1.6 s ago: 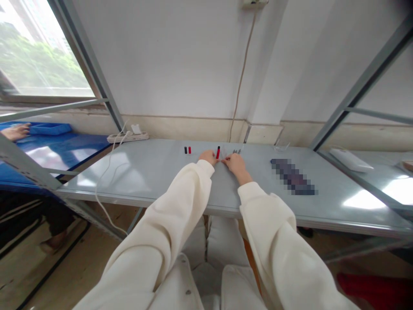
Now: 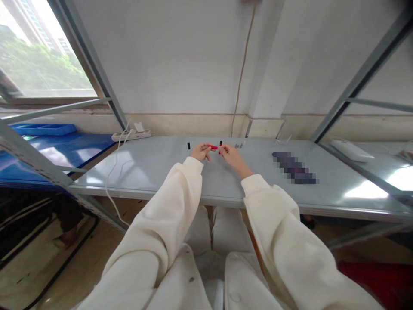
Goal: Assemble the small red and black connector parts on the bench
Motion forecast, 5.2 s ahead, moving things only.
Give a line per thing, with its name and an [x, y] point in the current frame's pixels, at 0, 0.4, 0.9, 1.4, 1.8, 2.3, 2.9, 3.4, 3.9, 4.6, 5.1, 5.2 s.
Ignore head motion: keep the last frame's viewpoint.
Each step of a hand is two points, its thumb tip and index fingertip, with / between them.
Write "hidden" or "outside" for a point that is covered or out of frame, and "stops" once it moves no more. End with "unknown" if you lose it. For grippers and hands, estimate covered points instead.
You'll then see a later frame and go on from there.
small black cylindrical connector: [189, 146] [189, 146] [189, 146] [189, 146] [189, 146] [189, 146] [213, 139] [213, 145] [213, 146] [208, 146] stops
small red cylindrical connector: [214, 148] [213, 148] [216, 150] [219, 152] stops
left hand: [213, 146]/[212, 146] [213, 146]/[211, 147] [219, 153]/[218, 152] [220, 157]/[219, 156] [215, 156]/[213, 151] [191, 144]/[189, 136] [210, 138]/[212, 138] [212, 143]/[213, 144] [212, 144]/[212, 146] [207, 142]/[209, 145] [213, 147]/[210, 149] [214, 148]/[210, 150]
right hand: [218, 147]/[220, 152] [217, 152]/[216, 151] [228, 156]/[227, 156] [226, 157]/[227, 157] [226, 158]/[227, 158] [226, 161]/[231, 160] [222, 143]/[219, 152] [219, 146]/[219, 150] [219, 147]/[219, 148] [220, 149]/[218, 149] [216, 155]/[215, 153] [216, 157]/[215, 155]

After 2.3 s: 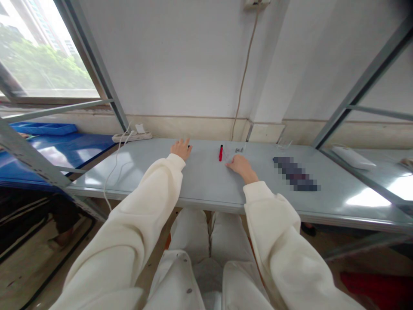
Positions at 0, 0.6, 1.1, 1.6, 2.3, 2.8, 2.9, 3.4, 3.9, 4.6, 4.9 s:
small black cylindrical connector: [188, 147] [214, 143] [214, 149] [213, 150] [209, 149] [207, 149] [208, 149] [217, 158] [218, 159] [214, 153] [215, 154]
left hand: [191, 147]/[190, 139] [210, 141]/[213, 142] [212, 147]/[214, 147] [212, 148]/[213, 149] [207, 146]/[209, 149] [213, 151]/[211, 153] [214, 152]/[210, 154] [220, 162]/[218, 161] [219, 161]/[215, 155] [215, 154]/[215, 152] [217, 155]/[216, 153]
right hand: [226, 165]/[231, 164] [223, 147]/[219, 156] [220, 150]/[219, 154] [219, 151]/[219, 152] [220, 153]/[218, 153] [216, 159]/[215, 157] [216, 161]/[215, 159] [227, 164]/[227, 162] [228, 164]/[228, 164] [227, 166]/[227, 163] [225, 166]/[226, 163]

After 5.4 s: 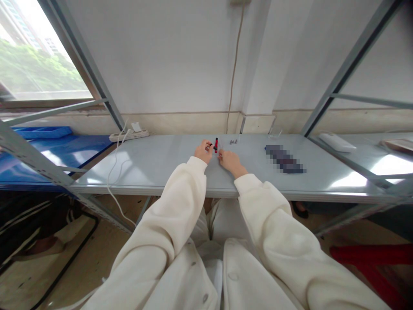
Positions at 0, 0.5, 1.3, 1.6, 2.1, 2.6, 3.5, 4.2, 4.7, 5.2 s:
small black cylindrical connector: [212, 146] [217, 151] [216, 150] [213, 149] [187, 146] stops
left hand: [212, 146]/[211, 145] [215, 148]/[215, 148] [217, 148]/[215, 147] [218, 151]/[216, 151] [189, 148]/[188, 149] [190, 151]/[188, 152] [216, 155]/[218, 143] [213, 153]/[213, 151] [209, 147]/[209, 147] [213, 149]/[212, 150]

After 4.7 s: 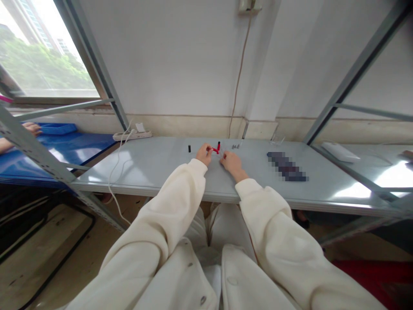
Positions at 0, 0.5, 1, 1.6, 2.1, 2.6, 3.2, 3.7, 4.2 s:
small red cylindrical connector: [214, 150] [217, 155] [216, 157] [196, 147] stops
left hand: [212, 150]/[212, 150] [215, 153]/[214, 154] [214, 156]/[216, 156] [179, 138]/[178, 140] [184, 139]/[183, 142] [212, 153]/[214, 149] [216, 154]/[218, 151] [217, 150]/[216, 148] [216, 149]/[216, 148]
right hand: [223, 160]/[224, 158] [221, 159]/[221, 156] [216, 160]/[215, 159] [196, 153]/[197, 152] [196, 156]/[196, 155] [232, 148]/[233, 148] [225, 157]/[230, 155] [224, 156]/[227, 155] [227, 157]/[226, 156]

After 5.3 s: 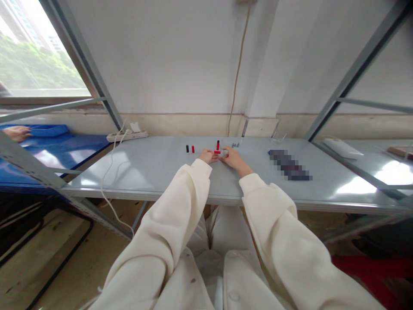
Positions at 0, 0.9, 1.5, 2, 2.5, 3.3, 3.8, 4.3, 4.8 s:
left hand: [214, 152]/[215, 151] [212, 151]/[211, 150] [212, 150]/[211, 150] [208, 147]/[208, 147] [209, 148]/[207, 147] [216, 151]/[214, 151] [217, 155]/[218, 153] [219, 155]/[220, 153] [214, 147]/[212, 145]
right hand: [220, 159]/[222, 150] [228, 159]/[229, 156] [227, 156]/[228, 156] [223, 153]/[223, 152] [224, 152]/[223, 152] [222, 154]/[220, 151] [223, 157]/[221, 153] [222, 158]/[223, 155] [218, 156]/[218, 155]

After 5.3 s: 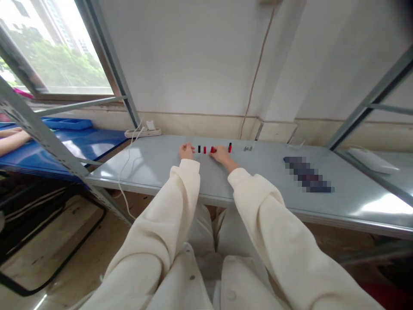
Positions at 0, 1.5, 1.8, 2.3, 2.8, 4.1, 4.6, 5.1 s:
small red cylindrical connector: [230, 149] hidden hidden [225, 150] [225, 149] [227, 152] [217, 151] [216, 150]
left hand: [189, 143]/[190, 147] [228, 154]/[232, 144] [227, 151]/[229, 150] [222, 152]/[222, 151] [222, 152]/[222, 150] [215, 141]/[214, 142] [199, 137]/[203, 142] [203, 138]/[205, 142]
right hand: [210, 154]/[211, 155] [236, 156]/[238, 155] [233, 155]/[236, 154] [233, 154]/[235, 153] [230, 156]/[231, 155] [227, 156]/[227, 155] [216, 155]/[217, 154] [226, 151]/[228, 153]

